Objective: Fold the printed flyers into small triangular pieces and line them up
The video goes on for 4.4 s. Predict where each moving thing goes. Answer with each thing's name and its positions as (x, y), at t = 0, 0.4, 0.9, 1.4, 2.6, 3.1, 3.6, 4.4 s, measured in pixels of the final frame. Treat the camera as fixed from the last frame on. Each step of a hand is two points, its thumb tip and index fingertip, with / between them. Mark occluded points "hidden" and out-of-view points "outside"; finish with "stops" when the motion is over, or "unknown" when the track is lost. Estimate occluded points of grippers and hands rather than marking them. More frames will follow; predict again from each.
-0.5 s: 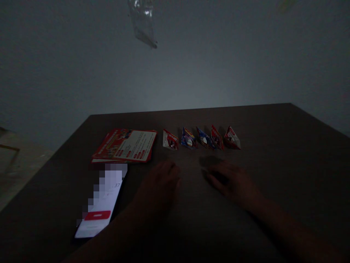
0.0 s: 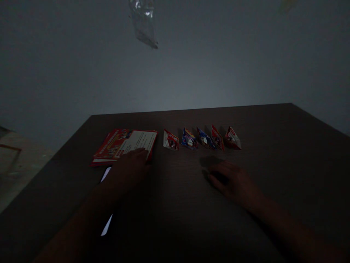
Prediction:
red and blue printed flyer: (127, 144) (127, 144) (129, 142) (129, 139) (134, 136) (165, 163) (179, 193) (210, 197)
left hand: (148, 165)/(148, 157) (144, 159)/(145, 160) (144, 155)/(140, 158) (144, 152)/(140, 155) (150, 147)/(147, 145) (175, 193)/(185, 184) (211, 231)/(214, 236) (202, 237)/(203, 198)
right hand: (211, 177)/(207, 173) (212, 177)/(208, 174) (212, 176)/(209, 174) (212, 176)/(208, 173) (212, 176)/(208, 173) (212, 177)/(208, 173) (218, 181)/(210, 172) (230, 195)/(226, 193)

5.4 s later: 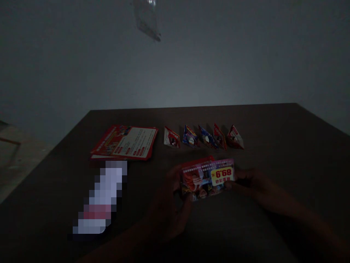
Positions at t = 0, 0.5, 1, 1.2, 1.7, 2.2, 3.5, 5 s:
red and blue printed flyer: (208, 180) (205, 174) (204, 174) (204, 174) (203, 174) (203, 173) (204, 174) (205, 180)
left hand: (186, 194)/(185, 167) (201, 216)/(212, 189) (209, 223)/(213, 187) (209, 222)/(213, 186) (209, 217)/(212, 185) (210, 217)/(212, 184) (209, 214)/(211, 183) (210, 222)/(213, 189)
right hand: (226, 188)/(219, 187) (221, 185)/(220, 189) (221, 179)/(220, 174) (221, 179)/(220, 170) (222, 175)/(222, 162) (221, 173)/(220, 164) (220, 173)/(222, 167) (225, 178)/(223, 179)

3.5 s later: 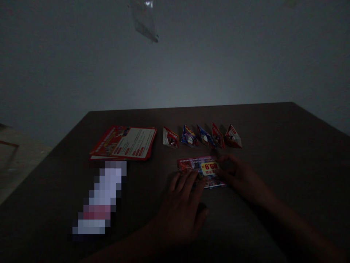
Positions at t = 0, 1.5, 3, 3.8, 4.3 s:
left hand: (206, 211)/(207, 180) (207, 219)/(210, 186) stops
right hand: (217, 170)/(219, 166) (221, 176)/(220, 177) (220, 175)/(217, 170) (220, 175)/(216, 166) (220, 175)/(217, 167)

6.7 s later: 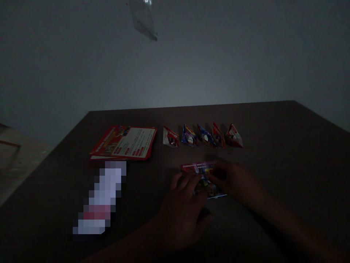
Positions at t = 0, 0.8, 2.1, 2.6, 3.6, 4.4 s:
red and blue printed flyer: (205, 180) (204, 181) (203, 181) (195, 177) (191, 181) (192, 180)
left hand: (212, 217)/(213, 190) (208, 230)/(211, 207) (224, 243)/(214, 204) (229, 253)/(215, 207) (224, 258)/(213, 210) (223, 244)/(215, 204)
right hand: (209, 175)/(212, 174) (209, 174)/(211, 174) (218, 193)/(212, 173) (213, 188)/(211, 166) (206, 179)/(207, 166) (209, 171)/(210, 168)

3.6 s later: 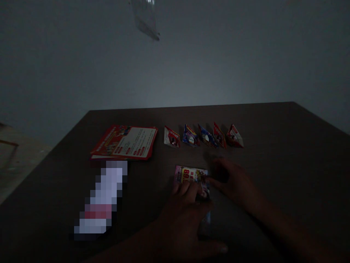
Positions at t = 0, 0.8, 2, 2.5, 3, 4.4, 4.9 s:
red and blue printed flyer: (195, 181) (196, 180) (204, 188) (205, 189) (206, 190) (197, 181) (219, 190)
left hand: (230, 258)/(217, 210) (228, 243)/(219, 204) (205, 205)/(212, 192) (205, 204)/(213, 193) (219, 233)/(213, 192) (204, 203)/(212, 204) (202, 218)/(205, 189)
right hand: (210, 178)/(210, 166) (212, 170)/(213, 168) (214, 196)/(208, 179) (219, 210)/(206, 180) (224, 232)/(204, 176) (219, 190)/(212, 191) (240, 182)/(232, 176)

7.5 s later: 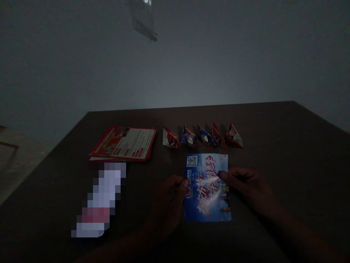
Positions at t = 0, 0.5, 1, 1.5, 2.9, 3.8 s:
red and blue printed flyer: (207, 187) (208, 190) (211, 193) (214, 198) (210, 194) (207, 191)
right hand: (219, 176)/(222, 184) (221, 177)/(222, 184) (220, 174)/(219, 188) (229, 166)/(229, 181) (221, 175)/(220, 183) (217, 181)/(220, 188)

